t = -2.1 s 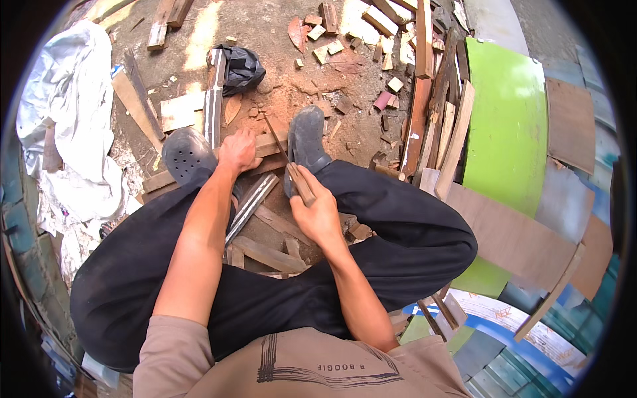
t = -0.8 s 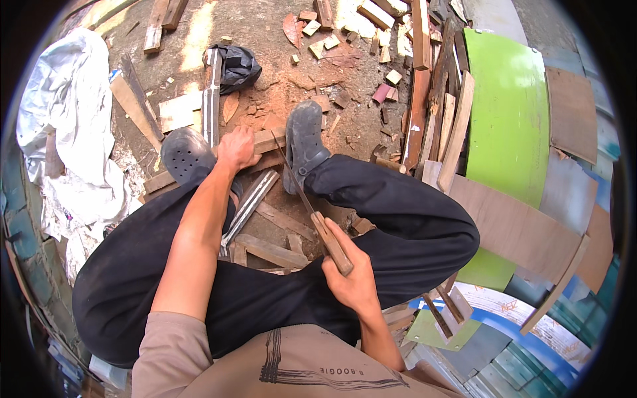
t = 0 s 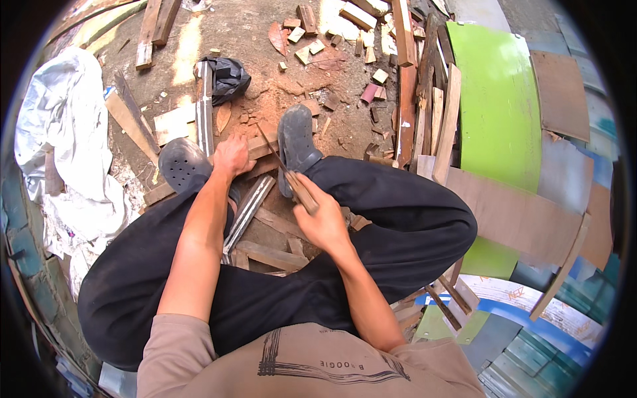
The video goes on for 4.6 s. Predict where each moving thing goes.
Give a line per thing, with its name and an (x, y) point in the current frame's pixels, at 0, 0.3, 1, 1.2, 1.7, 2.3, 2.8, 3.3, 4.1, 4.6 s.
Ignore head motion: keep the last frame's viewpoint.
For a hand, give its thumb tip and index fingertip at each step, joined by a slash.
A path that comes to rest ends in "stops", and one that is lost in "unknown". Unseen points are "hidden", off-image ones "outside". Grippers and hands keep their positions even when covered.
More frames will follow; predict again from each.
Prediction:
hand saw with wooden handle: (286, 170) (298, 193) (398, 249) (400, 256) (368, 219) (337, 192) (334, 183) (332, 182) (336, 182) (335, 187)
short square wooden batten: (233, 157) (227, 157) (235, 148) (233, 148) (235, 149) (222, 151) (217, 156) (216, 158) (223, 155) (234, 169)
left hand: (250, 161)/(241, 143) (249, 162)/(239, 143) (258, 155)/(257, 125) (268, 171)/(269, 141) (254, 172)/(249, 147) (253, 181)/(236, 150) (242, 158)/(225, 140) (242, 157)/(228, 142) (263, 151)/(250, 131) (260, 155)/(242, 124)
right hand: (299, 207)/(302, 174) (314, 241)/(315, 201) (396, 312)/(409, 284) (392, 314)/(405, 287) (374, 279)/(383, 248) (356, 251)/(359, 217) (357, 241)/(361, 205) (354, 239)/(357, 205) (350, 240)/(356, 207) (345, 242)/(353, 205)

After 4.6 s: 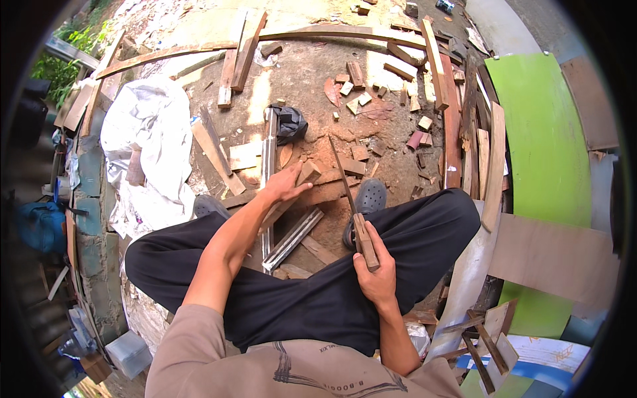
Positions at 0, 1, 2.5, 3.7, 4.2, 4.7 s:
hand saw with wooden handle: (352, 203) (377, 220) (359, 206) (363, 217) (346, 209) (340, 212)
short square wooden batten: (289, 196) (329, 199) (340, 214) (332, 197) stops
left hand: (311, 187)/(299, 160) (320, 170)/(313, 165) (361, 197)/(356, 172) (324, 163)/(325, 157) (325, 168)/(326, 162) (322, 165)/(318, 165)
right hand: (359, 255)/(369, 221) (374, 274)/(390, 246) (361, 269)/(376, 240) (368, 278)/(381, 247) (354, 254)/(363, 225) (346, 259)/(354, 231)

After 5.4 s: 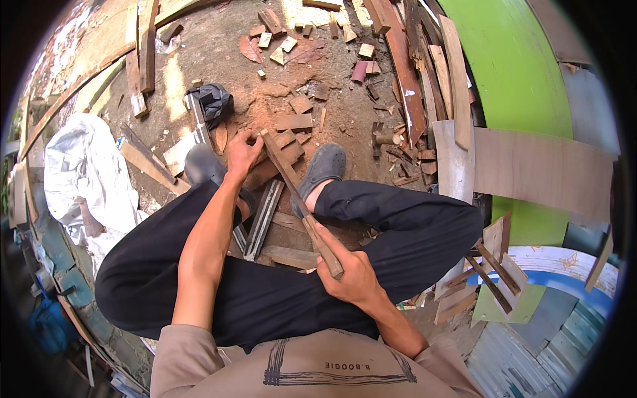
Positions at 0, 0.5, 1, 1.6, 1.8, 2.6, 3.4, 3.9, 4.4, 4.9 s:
hand saw with wooden handle: (301, 204) (289, 185) (277, 166) (282, 177) (275, 154) (272, 152) (272, 142) (263, 150) (264, 148) (271, 148)
left hand: (261, 138)/(256, 139) (259, 137)/(254, 139) (262, 137)/(258, 138) (264, 139)/(261, 138) (266, 137)/(264, 136) (268, 138)/(264, 135) (285, 132)/(269, 121) (275, 139)/(262, 129) (264, 137)/(262, 134) (262, 139)/(257, 135)
right hand: (321, 262)/(320, 224) (309, 234)/(309, 200) (294, 205)/(293, 173) (308, 218)/(304, 186) (299, 196)/(296, 168) (289, 189)/(289, 159) (293, 175)/(292, 147) (284, 183)/(281, 152) (281, 182)/(283, 154) (285, 182)/(299, 184)

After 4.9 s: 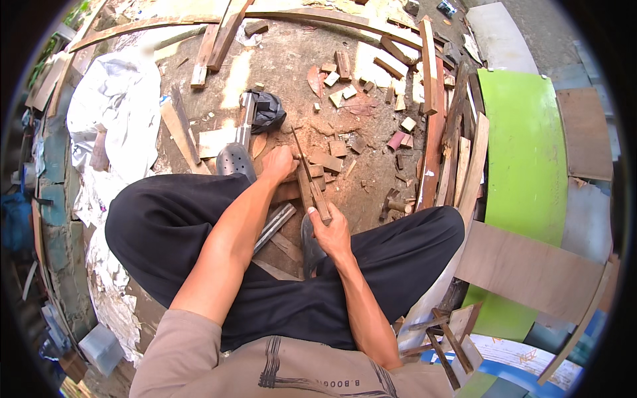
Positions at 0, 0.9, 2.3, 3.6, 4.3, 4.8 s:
hand saw with wooden handle: (309, 175) (313, 195) (308, 180) (307, 180) (304, 160) (304, 179)
right hand: (310, 209)/(318, 216) (321, 230)/(335, 205) (312, 205)/(317, 191) (317, 209)/(323, 192) (312, 190)/(318, 178) (314, 207)/(320, 192)

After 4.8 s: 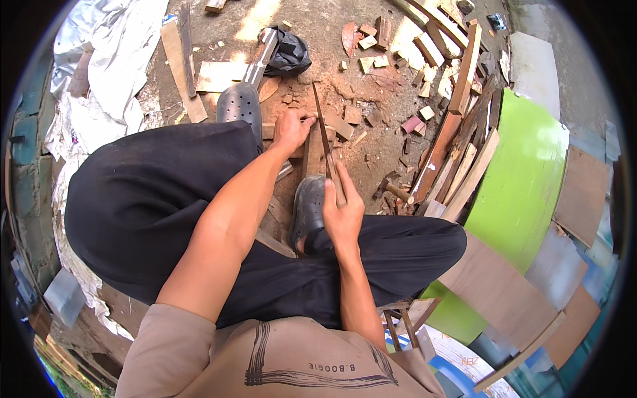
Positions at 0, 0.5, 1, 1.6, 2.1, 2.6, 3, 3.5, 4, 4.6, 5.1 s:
hand saw with wooden handle: (326, 145) (333, 176) (337, 186) (331, 119) (330, 133) (330, 164) (329, 163) (331, 187) (332, 175) (330, 118) (329, 143)
right hand: (331, 181)/(340, 164) (338, 223)/(347, 201) (343, 233)/(352, 213) (330, 152)/(339, 139) (328, 165)/(338, 150) (330, 209)/(344, 187) (328, 205)/(340, 182) (327, 232)/(340, 210) (327, 213)/(340, 191) (324, 150)/(335, 136) (329, 177)/(340, 157)

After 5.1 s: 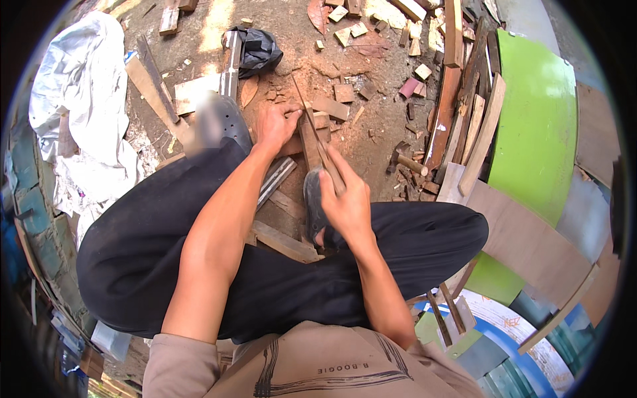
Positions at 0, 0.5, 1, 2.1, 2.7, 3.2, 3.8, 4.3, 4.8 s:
hand saw with wooden handle: (317, 136) (330, 176) (313, 123) (318, 121) (314, 129) (318, 120) (327, 148) (320, 122) (322, 129)
left hand: (300, 112)/(296, 108) (302, 114)/(297, 109) (306, 114)/(298, 105) (321, 129)/(299, 108) (304, 113)/(303, 105) (302, 114)/(300, 106) (299, 111)/(297, 105) (306, 109)/(304, 104) (305, 111)/(301, 105)
right hand: (325, 173)/(333, 148) (341, 222)/(348, 195) (319, 159)/(330, 133) (324, 162)/(335, 141) (313, 159)/(320, 135) (323, 150)/(329, 127) (334, 187)/(342, 159) (327, 162)/(335, 133) (327, 162)/(335, 135)

